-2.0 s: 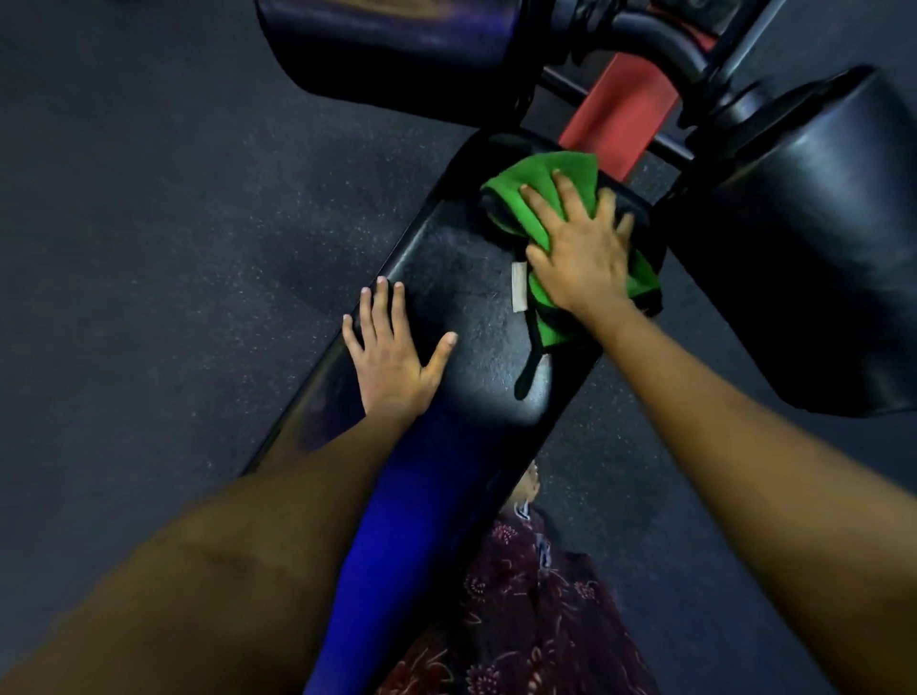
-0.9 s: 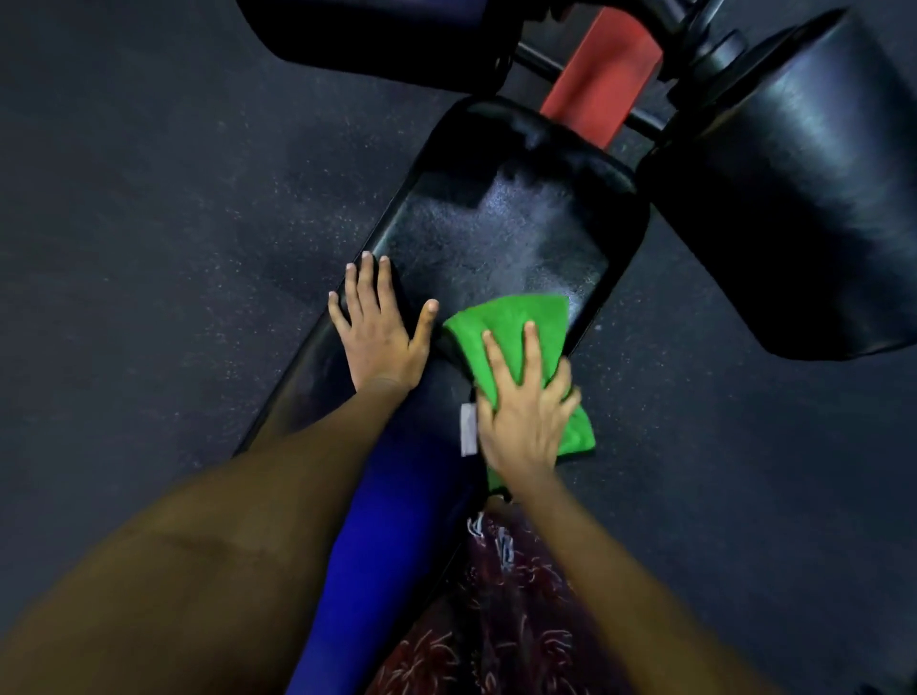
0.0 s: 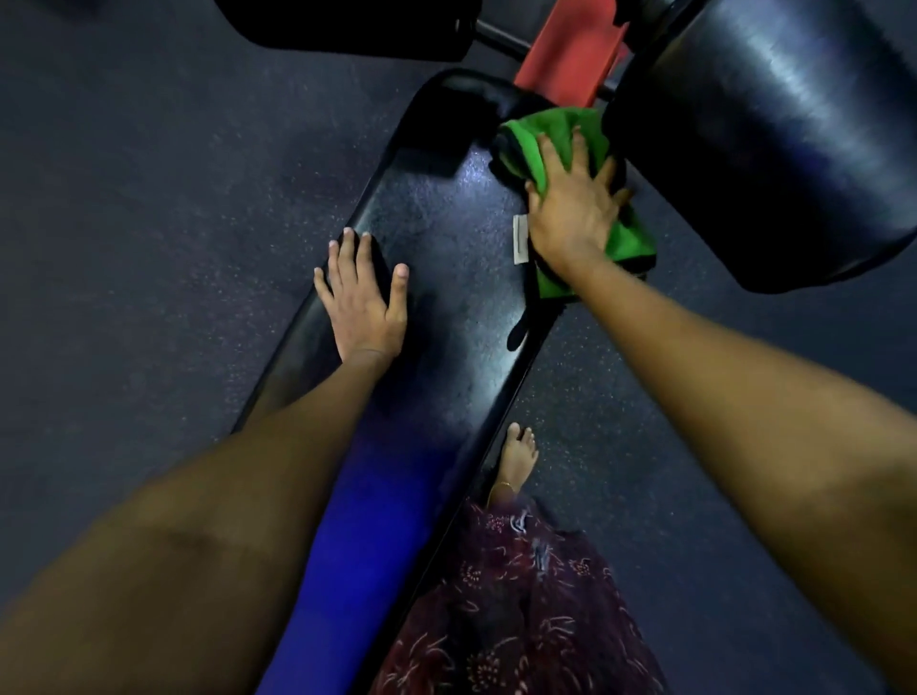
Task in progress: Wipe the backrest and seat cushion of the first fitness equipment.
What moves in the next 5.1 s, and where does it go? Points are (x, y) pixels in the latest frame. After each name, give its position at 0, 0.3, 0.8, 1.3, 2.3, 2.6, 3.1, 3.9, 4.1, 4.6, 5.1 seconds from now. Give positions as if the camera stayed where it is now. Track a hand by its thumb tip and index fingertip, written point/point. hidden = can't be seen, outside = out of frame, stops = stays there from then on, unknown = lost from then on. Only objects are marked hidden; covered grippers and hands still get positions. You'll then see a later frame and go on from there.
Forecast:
green cleaning cloth with black trim: (573, 201) (482, 325) (446, 348) (405, 380) (407, 490) (434, 477) (382, 575) outside outside outside (402, 639)
left hand: (403, 260)/(362, 236) (419, 322)/(368, 282) (386, 434)/(330, 395) (332, 487)/(281, 447) (284, 586)/(260, 544) (279, 592)/(257, 545) (268, 628)/(254, 568) outside/(240, 660) outside/(235, 656) (358, 622)/(364, 576) (400, 528)/(408, 486)
right hand: (531, 188)/(544, 139) (456, 375)/(426, 317) (423, 393)/(388, 339) (383, 417)/(338, 373) (391, 523)/(349, 474) (383, 475)/(390, 422) (329, 571)/(330, 521) outside outside outside/(385, 666) (390, 622)/(426, 573)

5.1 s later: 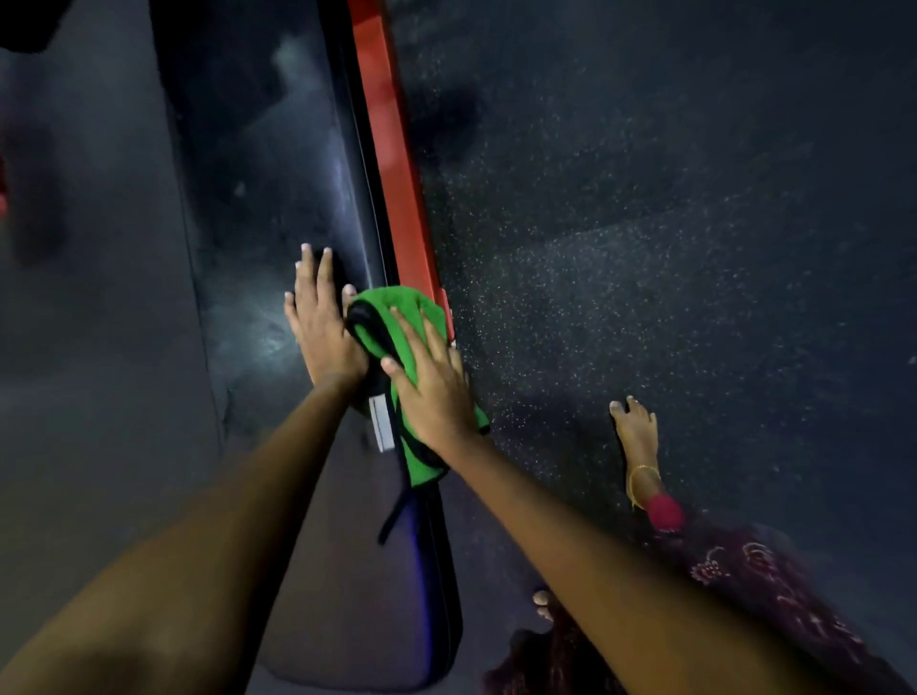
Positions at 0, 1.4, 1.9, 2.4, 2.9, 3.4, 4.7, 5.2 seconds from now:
green cleaning cloth with black trim: (415, 373) (358, 150) (342, 60) outside outside (335, 38) (483, 640) (432, 640)
left hand: (345, 286)/(328, 251) (399, 290)/(328, 262) (391, 165)/(294, 144) (385, 172)/(299, 142) (387, 176)/(298, 137) (382, 167)/(298, 132) (398, 655)/(367, 616) (303, 666)/(256, 658)
right hand: (381, 354)/(394, 306) (326, 162)/(309, 107) (310, 78)/(293, 27) (294, 14)/outside (295, 7)/outside (312, 64)/(293, 8) (464, 659)/(413, 633) (458, 673)/(395, 682)

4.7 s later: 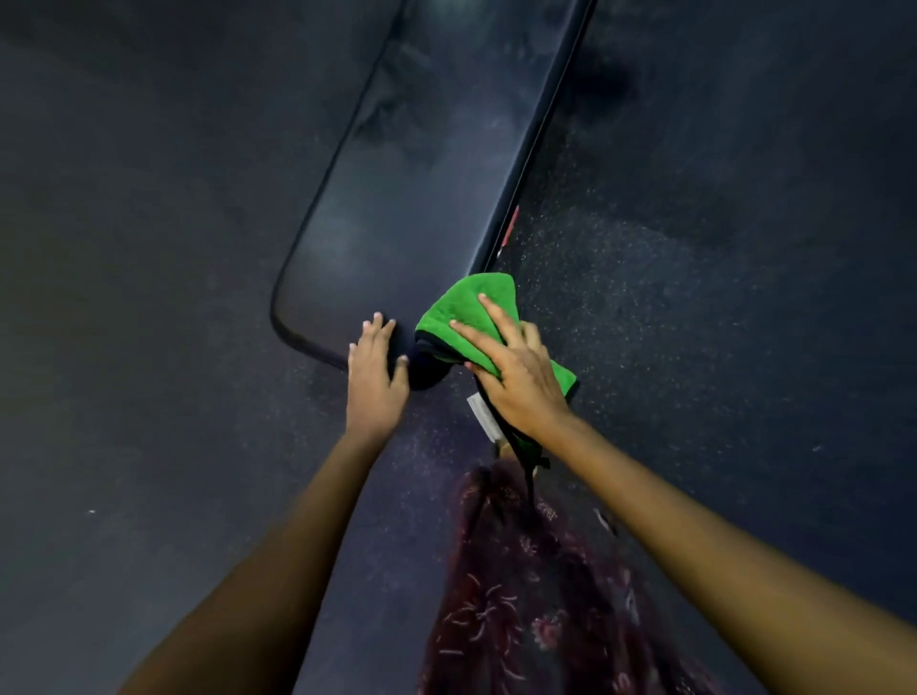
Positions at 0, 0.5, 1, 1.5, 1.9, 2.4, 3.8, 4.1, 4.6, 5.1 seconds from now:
green cleaning cloth with black trim: (494, 351) (430, 365) (373, 350) (321, 256) (345, 179) (357, 157) outside outside outside outside
left hand: (401, 358)/(391, 323) (315, 336)/(277, 314) (266, 311)/(283, 305) (275, 310)/(260, 313) (327, 270)/(279, 253) (353, 215)/(297, 213) (382, 146)/(366, 90) (407, 72)/(390, 37) outside outside
right hand: (469, 362)/(451, 317) (431, 403)/(381, 383) (359, 378)/(333, 364) (278, 261)/(281, 235) (298, 204)/(314, 179) (312, 188)/(331, 173) (389, 12)/outside outside outside outside

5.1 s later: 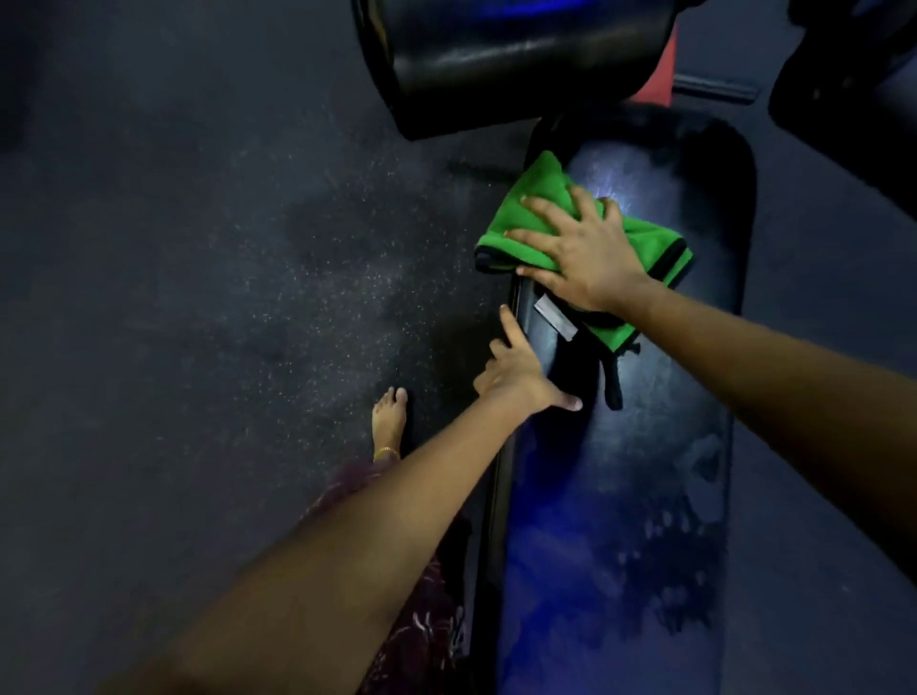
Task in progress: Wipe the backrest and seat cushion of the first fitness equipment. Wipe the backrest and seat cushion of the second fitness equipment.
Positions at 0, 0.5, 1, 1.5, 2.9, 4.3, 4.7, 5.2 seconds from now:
green cleaning cloth with black trim: (580, 254) (596, 259) (572, 453) (686, 454) hidden hidden hidden hidden
left hand: (580, 409)/(502, 305) (581, 406)/(506, 297) (581, 451)/(529, 409) (644, 412)/(657, 375) unknown
right hand: (521, 266)/(518, 227) (536, 255)/(543, 217) (538, 434)/(543, 388) (797, 317)/(742, 304) unknown

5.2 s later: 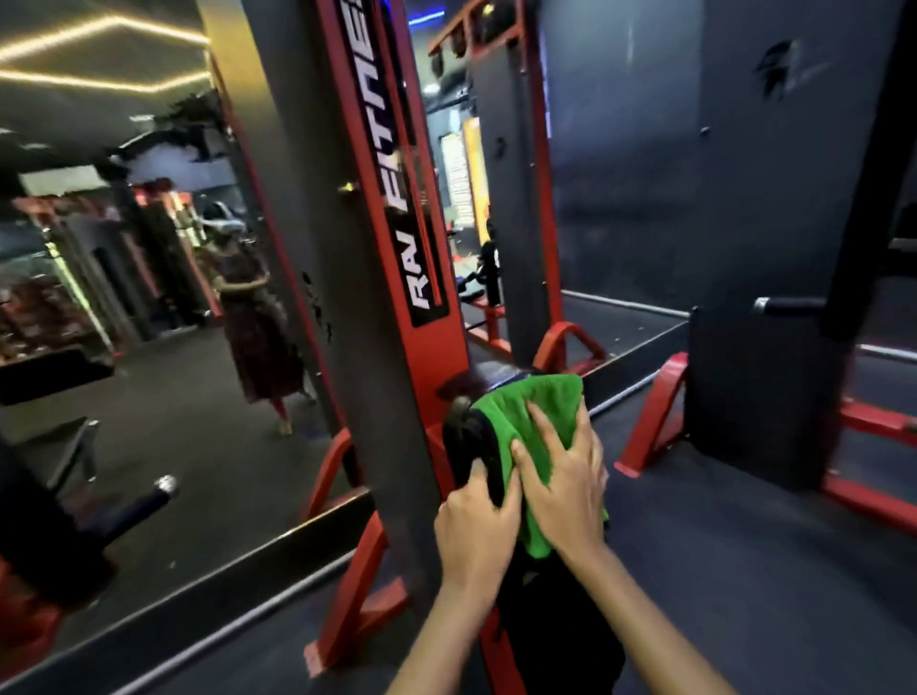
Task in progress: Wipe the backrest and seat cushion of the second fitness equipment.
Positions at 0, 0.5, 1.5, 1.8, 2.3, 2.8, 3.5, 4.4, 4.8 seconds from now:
green cleaning cloth with black trim: (533, 444) (551, 484) (554, 450) (574, 490) (555, 472) (557, 494) (561, 480) (553, 500) (544, 522)
left hand: (515, 470)/(483, 463) (487, 375)/(502, 372) (508, 420)/(500, 367) (515, 441)/(495, 372) (507, 436)/(495, 377) (500, 433)/(494, 380) (503, 427)/(493, 385) (501, 414)/(494, 385) (500, 411)/(494, 385)
right hand: (513, 444)/(531, 401) (511, 488)/(539, 432) (516, 434)/(537, 376) (551, 491)/(544, 424) (498, 454)/(529, 392) (500, 474)/(509, 431) (501, 457)/(546, 419) (497, 495)/(523, 447) (508, 508)/(518, 464)

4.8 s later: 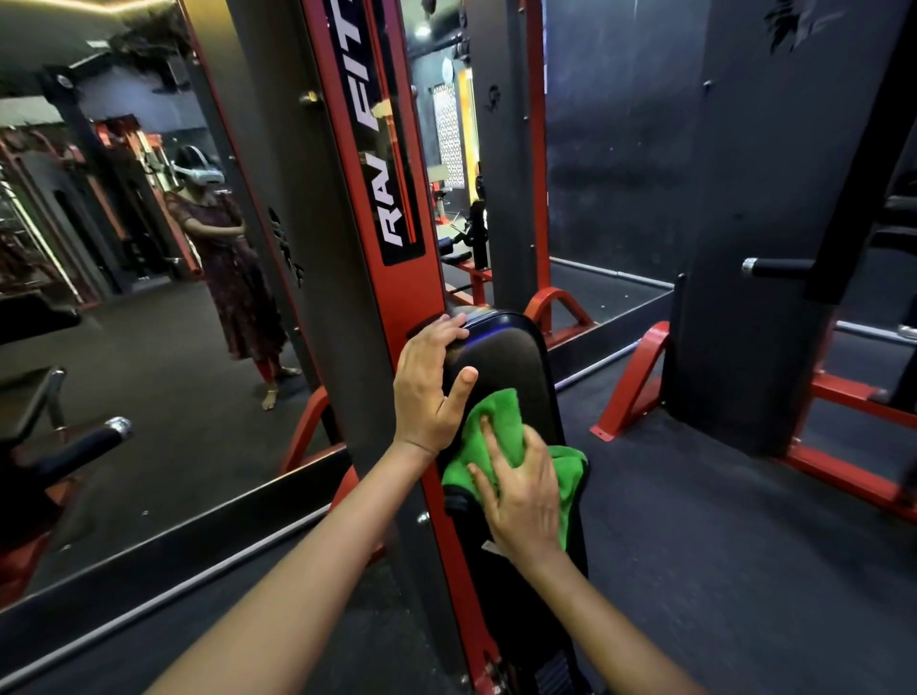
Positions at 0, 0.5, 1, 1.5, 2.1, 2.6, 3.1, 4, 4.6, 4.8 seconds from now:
green cleaning cloth with black trim: (513, 470) (519, 490) (536, 511) (544, 476) (524, 359) (543, 369) (479, 395) (502, 475) (523, 545) (523, 561)
left hand: (470, 350)/(467, 327) (466, 349)/(467, 326) (462, 345)/(464, 329) (461, 346)/(465, 329) (458, 381)/(426, 337) (476, 415)/(418, 349) (496, 521)/(448, 445) (514, 611)/(456, 530) (530, 651)/(479, 578) (536, 666)/(477, 593)
right hand: (476, 456)/(489, 411) (473, 487)/(477, 446) (497, 499)/(502, 456) (515, 445)/(531, 410) (473, 336)/(471, 311) (491, 306)/(498, 289) (433, 400)/(414, 360) (458, 491)/(444, 469) (475, 569)/(459, 543) (481, 578)/(463, 554)

